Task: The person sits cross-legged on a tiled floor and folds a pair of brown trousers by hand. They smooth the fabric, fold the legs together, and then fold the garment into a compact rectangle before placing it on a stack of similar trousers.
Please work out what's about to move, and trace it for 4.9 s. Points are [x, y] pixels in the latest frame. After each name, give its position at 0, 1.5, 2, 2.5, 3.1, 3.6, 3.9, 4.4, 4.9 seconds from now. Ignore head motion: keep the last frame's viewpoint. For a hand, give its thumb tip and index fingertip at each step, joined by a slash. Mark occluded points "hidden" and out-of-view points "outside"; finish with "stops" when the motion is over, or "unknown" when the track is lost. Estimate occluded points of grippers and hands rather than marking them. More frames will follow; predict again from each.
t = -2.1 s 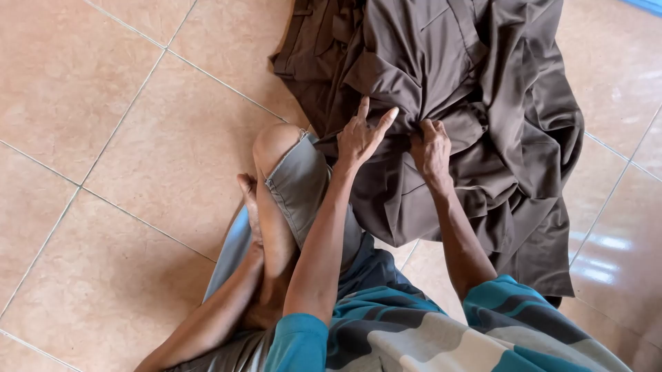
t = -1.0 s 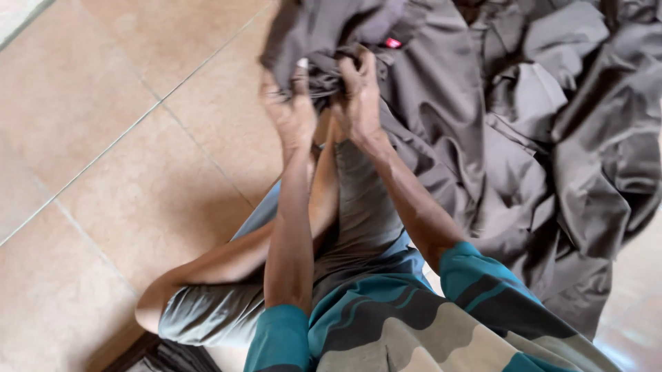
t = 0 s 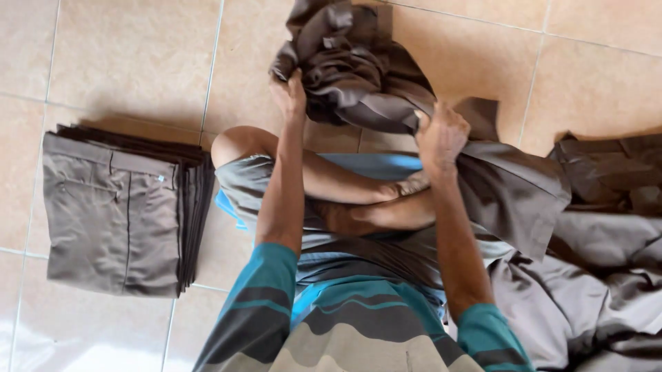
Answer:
brown trousers: [372, 88] [340, 71] [350, 90] [342, 94] [350, 88] [346, 90] [353, 90] [353, 95] [357, 96]
left hand: [297, 68]/[288, 62] [318, 98]/[322, 73] [312, 132]/[331, 119] [227, 90]/[215, 48] [329, 128]/[310, 100] [314, 83]/[309, 80] [347, 104]/[310, 84] [393, 95]/[391, 69] [367, 128]/[358, 111]
right hand: [421, 116]/[437, 104] [325, 164]/[315, 139] [399, 128]/[394, 93] [464, 114]/[457, 108] [410, 123]/[420, 109] [383, 151]/[378, 155] [418, 137]/[415, 134] [387, 155]/[391, 163] [412, 143]/[417, 133]

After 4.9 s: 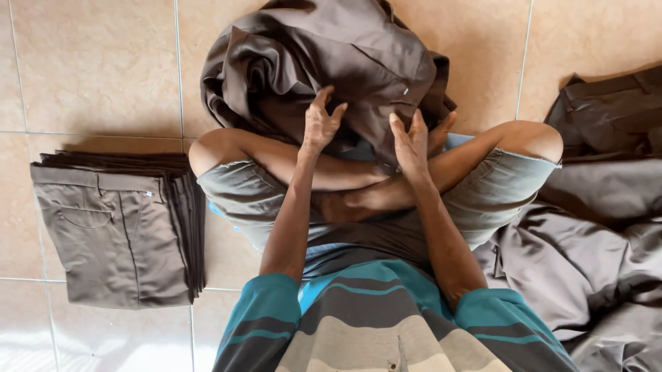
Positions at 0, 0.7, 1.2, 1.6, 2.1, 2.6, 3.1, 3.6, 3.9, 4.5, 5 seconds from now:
brown trousers: [326, 72] [312, 69] [312, 70] [323, 73] [310, 75] [314, 74] [315, 77] [318, 77] [311, 67] [300, 68] [287, 70]
left hand: [344, 104]/[333, 88] [374, 123]/[376, 97] [327, 82]/[328, 68] [261, 85]/[263, 105] [241, 26]/[229, 9] [325, 19]/[324, 3] [353, 96]/[350, 95] [292, 11]/outside [389, 91]/[397, 73] [363, 89]/[380, 80] [361, 59]/[344, 37]
right hand: [390, 115]/[396, 103] [382, 119]/[382, 111] [374, 90]/[375, 82] [419, 105]/[436, 109] [415, 104]/[423, 92] [433, 96]/[429, 79] [400, 145]/[374, 135] [421, 105]/[418, 110] [406, 117]/[414, 108] [386, 100]/[386, 88] [318, 161]/[315, 155]

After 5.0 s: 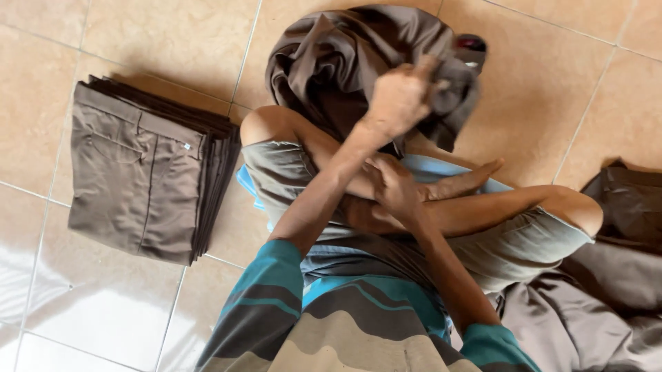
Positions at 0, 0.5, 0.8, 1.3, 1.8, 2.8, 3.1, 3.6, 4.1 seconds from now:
brown trousers: [367, 72] [390, 81] [403, 65] [461, 81] [489, 81] [483, 93] [467, 90] [460, 96] [467, 80]
left hand: [442, 85]/[434, 59] [494, 122]/[502, 90] outside [312, 60]/[309, 69] [304, 71]/[302, 73] [303, 68]/[297, 70] [285, 49]/[279, 47] [279, 58]/[273, 55] [275, 56]/[272, 55]
right hand: [369, 167]/[366, 161] [324, 117]/[341, 85] [394, 125]/[390, 105] [420, 150]/[418, 136] [500, 146]/[507, 149] [476, 127]/[473, 125] [467, 136]/[455, 125] [452, 131]/[453, 130] [500, 131]/[497, 130]

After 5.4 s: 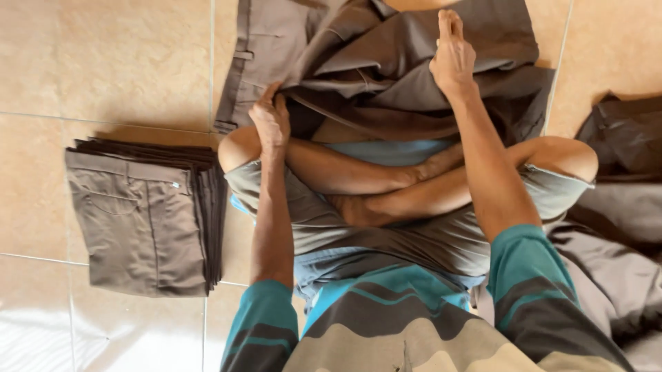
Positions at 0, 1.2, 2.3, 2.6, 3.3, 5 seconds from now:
brown trousers: [383, 67] [386, 59] [353, 72] [360, 76] [351, 74] [302, 23]
left hand: [278, 96]/[282, 83] [276, 95]/[279, 84] [226, 87]/[237, 74] [229, 89]/[242, 74] [227, 95]/[233, 86] [114, 55]/[115, 44]
right hand: [443, 45]/[443, 10] [436, 45]/[437, 8] [465, 104]/[463, 95] [465, 107]/[470, 100] [481, 97]/[479, 91] [523, 26]/[556, 15]

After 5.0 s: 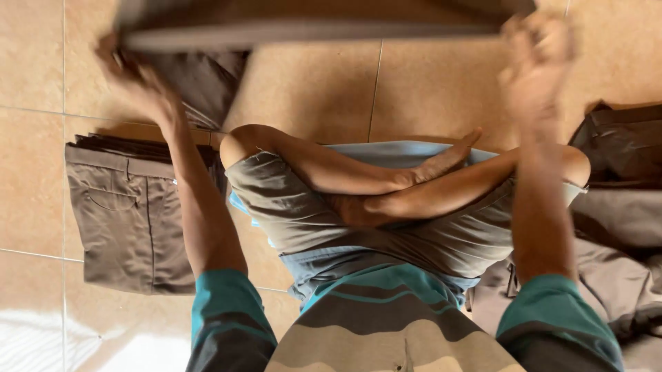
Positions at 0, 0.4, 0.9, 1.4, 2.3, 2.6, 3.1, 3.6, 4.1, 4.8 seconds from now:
brown trousers: [310, 23] [319, 62] [324, 59] [323, 58] [334, 66] [332, 65] [342, 61] [340, 57] [335, 63] [338, 63]
left hand: [125, 48]/[127, 37] [236, 104]/[229, 91] [308, 120]/[302, 99] [307, 117]/[303, 99] [325, 123]/[319, 97] [324, 126]/[321, 99] [345, 130]/[343, 121] [345, 121]/[345, 115] [344, 132]/[343, 121] [344, 135]/[339, 122]
right hand: [522, 33]/[553, 24] [433, 110]/[429, 105] [448, 88]/[459, 88] [446, 98]/[456, 96] [466, 88]/[480, 99] [469, 92]/[497, 80] [394, 26]/[394, 7] [372, 12]/[378, 12] [412, 24]/outside [473, 79]/[484, 87]

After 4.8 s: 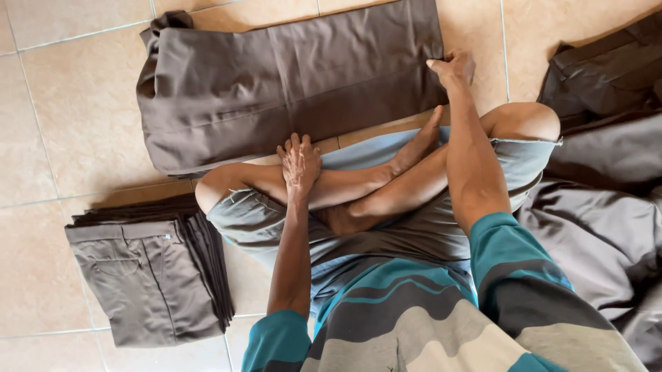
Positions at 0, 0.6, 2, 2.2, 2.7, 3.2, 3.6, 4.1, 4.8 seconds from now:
brown trousers: [290, 85] [269, 88] [285, 90] [286, 92] [282, 93] [247, 103] [243, 102] [300, 85] [280, 93]
left hand: [315, 152]/[306, 141] [315, 150]/[306, 142] [319, 148]/[312, 146] [321, 139]/[317, 134] [379, 96]/[367, 96] [234, 139]/[228, 135] [237, 140]/[232, 133] [298, 129]/[292, 124] [270, 131]/[245, 105]
right hand: [428, 61]/[442, 65] [402, 57]/[415, 65] [355, 96]/[372, 84] [355, 100]/[367, 88] [406, 73]/[417, 77] [350, 85]/[355, 91] [331, 95]/[341, 93] [433, 59]/[449, 60] [405, 67]/[427, 80]

